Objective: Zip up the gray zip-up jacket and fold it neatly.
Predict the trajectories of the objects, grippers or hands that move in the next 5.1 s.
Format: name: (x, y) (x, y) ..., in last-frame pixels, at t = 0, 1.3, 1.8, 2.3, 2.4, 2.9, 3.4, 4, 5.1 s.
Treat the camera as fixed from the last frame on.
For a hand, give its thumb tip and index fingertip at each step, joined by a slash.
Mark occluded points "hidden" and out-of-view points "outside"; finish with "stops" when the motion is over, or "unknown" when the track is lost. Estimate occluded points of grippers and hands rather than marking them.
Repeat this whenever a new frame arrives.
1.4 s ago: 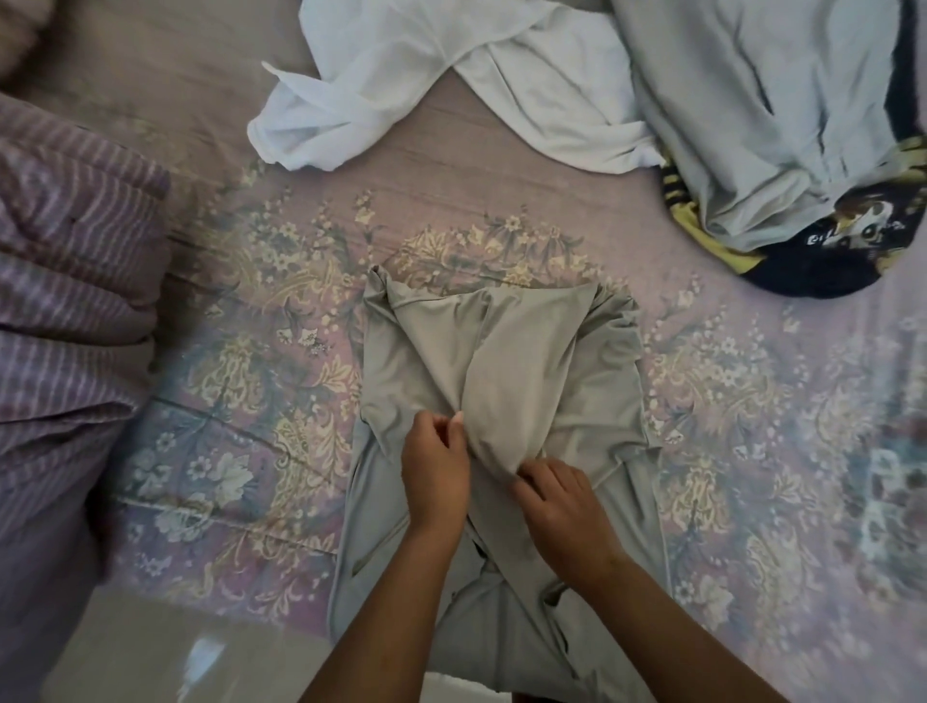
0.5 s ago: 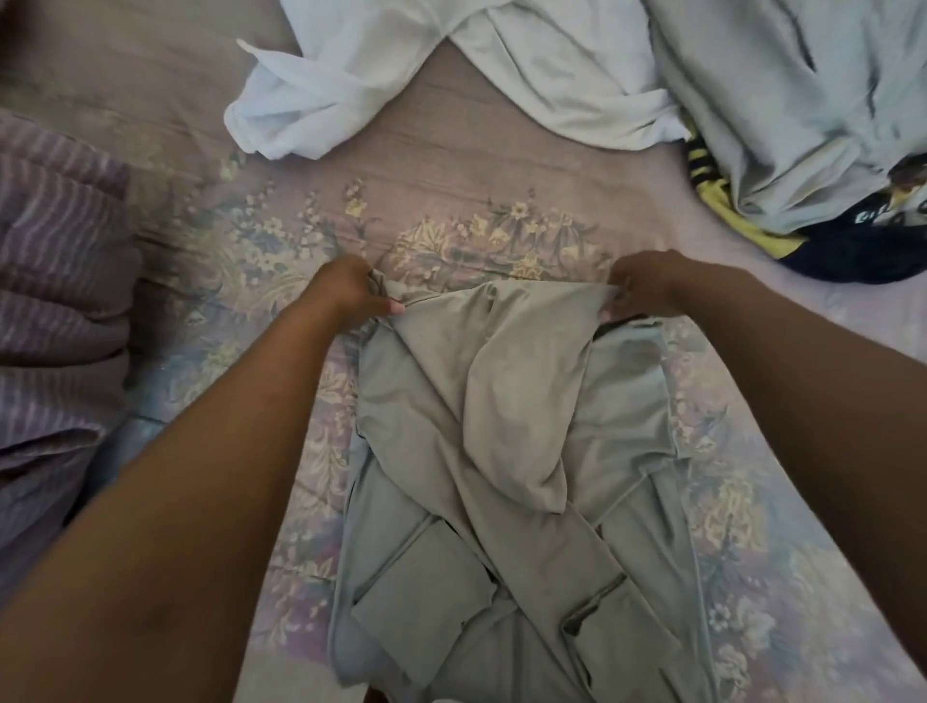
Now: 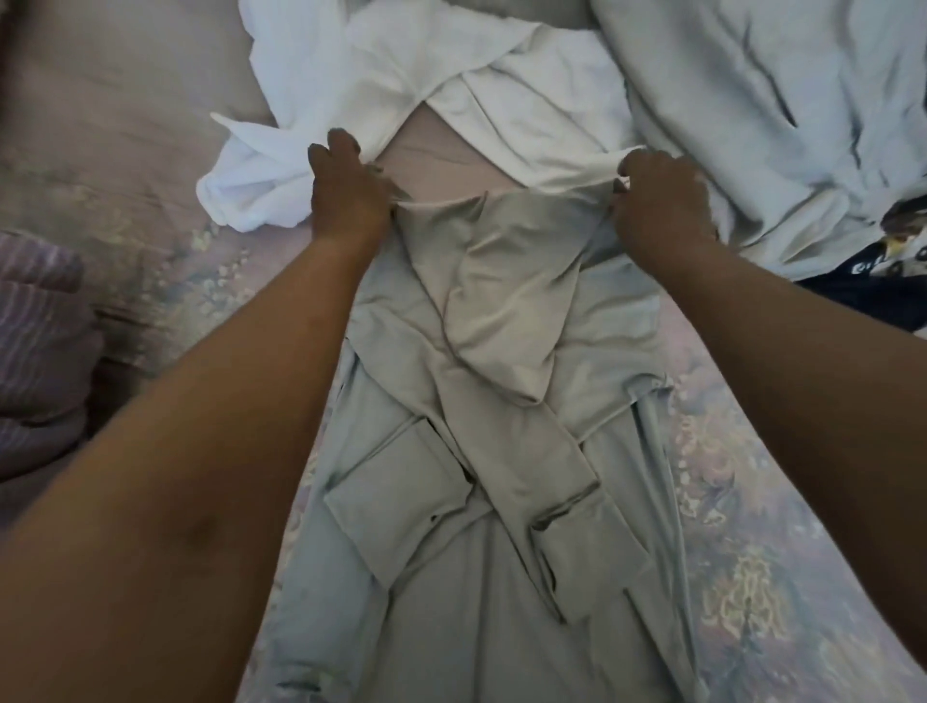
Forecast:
left hand: (371, 178)/(346, 157) (366, 559)/(355, 597) (286, 589)/(266, 610) (302, 659)/(271, 609) (274, 671)/(270, 617) (253, 639)/(250, 636) outside/(411, 676) outside/(431, 669) (322, 701)/(319, 667)
right hand: (621, 193)/(634, 167) (639, 605)/(641, 655) (509, 601)/(533, 535) outside/(673, 696) outside/(699, 683) outside/(700, 676) outside outside outside

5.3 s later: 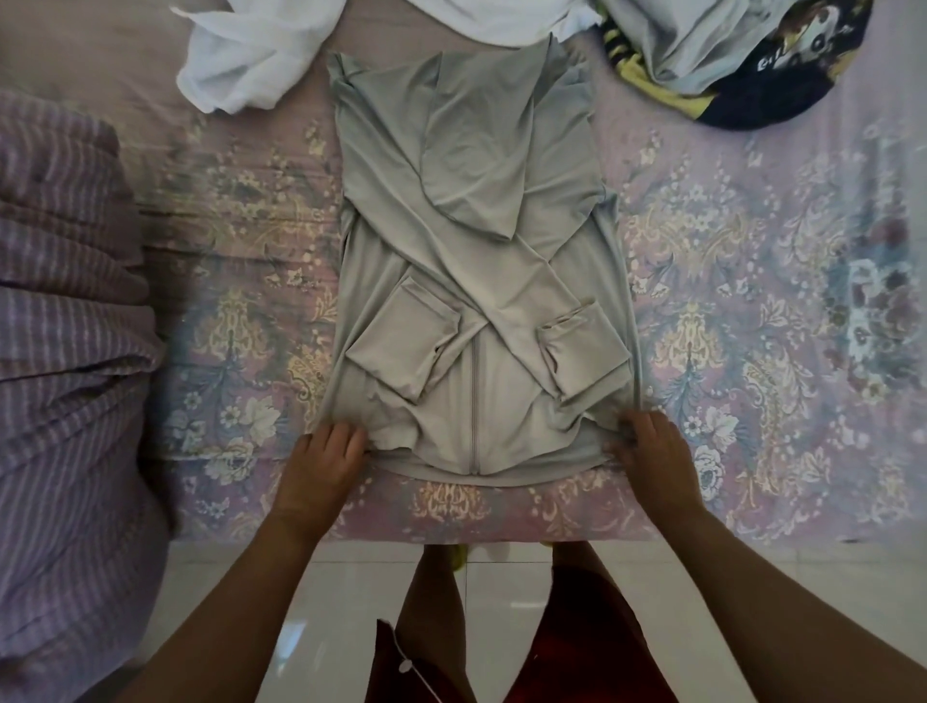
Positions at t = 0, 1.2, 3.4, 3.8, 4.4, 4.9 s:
gray hooded zip-up jacket: (478, 261) (478, 275) (530, 288) (548, 278) stops
left hand: (362, 449)/(358, 434) (311, 451)/(318, 435) unknown
right hand: (611, 454)/(630, 435) (598, 468)/(578, 440) (579, 80)/(582, 83) (583, 54)/(586, 54) (555, 75)/(560, 64) (462, 61)/(473, 57)

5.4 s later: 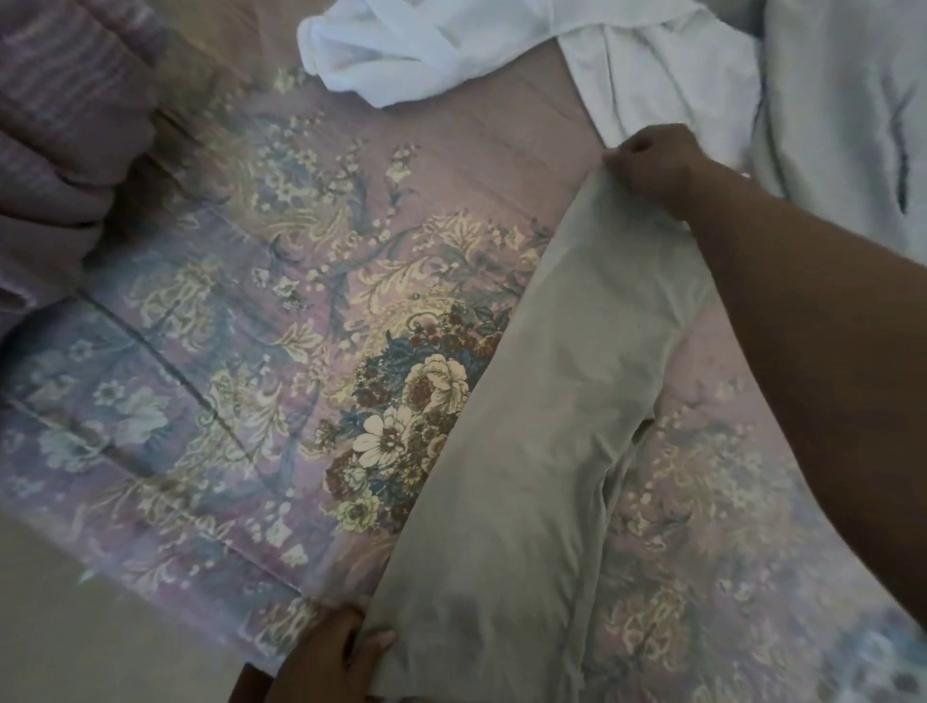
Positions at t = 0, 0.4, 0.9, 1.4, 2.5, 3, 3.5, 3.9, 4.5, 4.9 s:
gray hooded zip-up jacket: (550, 420) (544, 412) (546, 419) (560, 435) (572, 411) (571, 394) (571, 390) (542, 447) (536, 474) (527, 471)
left hand: (385, 635)/(395, 599) (357, 588)/(350, 586) (528, 677)/(532, 652) (452, 687)/(465, 607) (480, 403)/(484, 414) (496, 391)/(491, 386) (451, 557)/(481, 479) (400, 580)/(430, 566) (452, 487)/(450, 466) (393, 472)/(387, 488)
right hand: (611, 150)/(628, 161) (630, 159)/(640, 140) (646, 362)/(653, 386) (511, 635)/(501, 576) (610, 492)/(610, 487) (594, 489)/(590, 495) (545, 570)/(567, 512) (527, 634)/(511, 597) (562, 546)/(556, 581) (561, 560)/(543, 585)

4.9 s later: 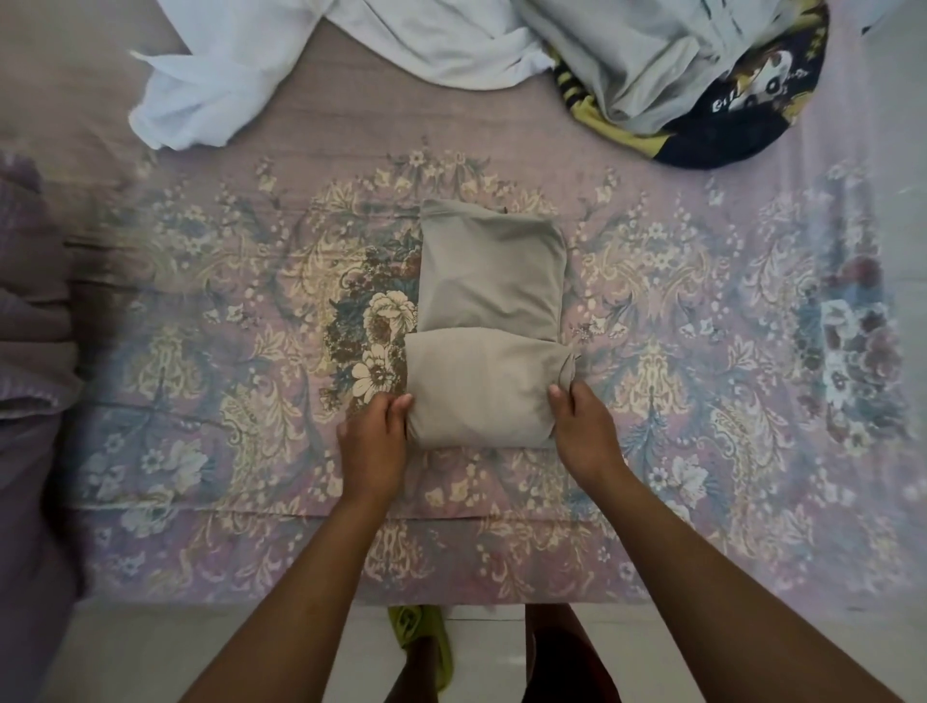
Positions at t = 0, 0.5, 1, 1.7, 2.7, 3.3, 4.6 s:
gray hooded zip-up jacket: (490, 333) (488, 335) (488, 339) (490, 316) stops
left hand: (392, 393)/(398, 411) (458, 413)/(418, 361) (446, 391)/(446, 360) (406, 310)/(405, 340) (419, 351)/(410, 346) (403, 364)/(400, 372) (413, 290)/(414, 331)
right hand: (552, 381)/(551, 408) (535, 396)/(558, 356) (546, 383)/(538, 378) (567, 297)/(556, 321) (562, 346)/(562, 356) (583, 353)/(585, 355) (563, 304)/(564, 325)

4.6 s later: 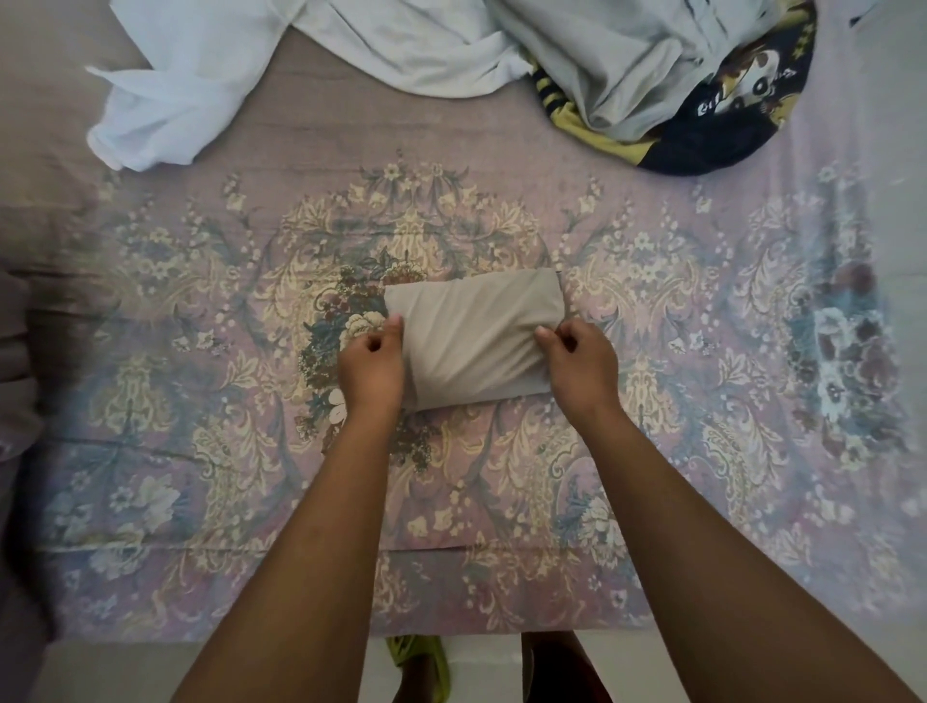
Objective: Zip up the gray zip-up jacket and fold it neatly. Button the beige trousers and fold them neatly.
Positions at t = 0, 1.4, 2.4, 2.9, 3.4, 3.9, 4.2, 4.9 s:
gray hooded zip-up jacket: (475, 338) (480, 326) (793, 194) (816, 255) (827, 238) stops
beige trousers: (626, 51) (626, 51) (626, 51) (626, 51) (626, 51) outside outside hidden
left hand: (390, 312)/(391, 355) (469, 336)/(454, 276) (711, 232)/(760, 212) (746, 314)/(794, 266) (524, 224)/(492, 193) (494, 243)/(483, 193) (497, 240)/(456, 167) unknown
right hand: (546, 322)/(548, 344) (490, 328)/(499, 275) (815, 250)/(810, 207) (802, 329)/(819, 263) (759, 248)/(766, 226) (671, 97)/(659, 97) (650, 118)/(624, 116) unknown

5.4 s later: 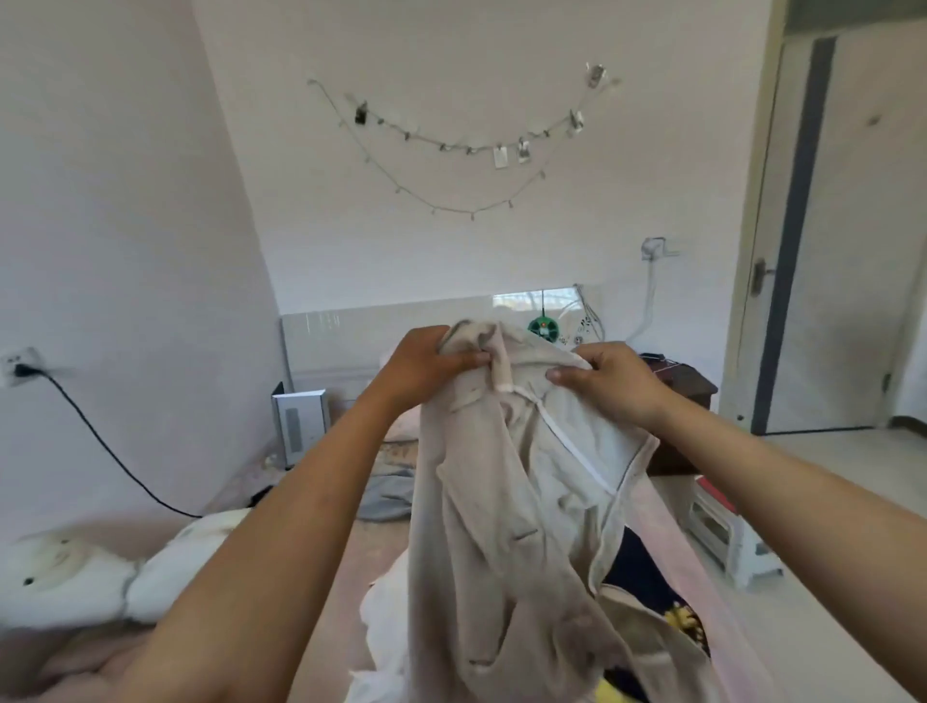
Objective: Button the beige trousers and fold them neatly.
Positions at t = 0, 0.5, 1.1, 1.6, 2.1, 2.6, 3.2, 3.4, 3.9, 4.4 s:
beige trousers: (514, 536) (515, 518) (514, 541) (526, 555) (510, 550) (495, 562) (508, 515) (511, 491) (544, 463) (512, 448)
left hand: (481, 355)/(471, 360) (490, 316)/(485, 334) (504, 342)/(498, 332) (492, 352)/(493, 359) (483, 337)/(491, 345) (434, 347)/(434, 333) (585, 675)/(559, 601) unknown
right hand: (547, 373)/(561, 386) (528, 329)/(523, 319) (510, 316)/(515, 315) (532, 362)/(523, 343) (517, 353)/(524, 339) (502, 286)/(510, 296) (515, 152)/(503, 148) (515, 120)/(512, 131) (678, 134)/(664, 123) (681, 132)/(686, 124)

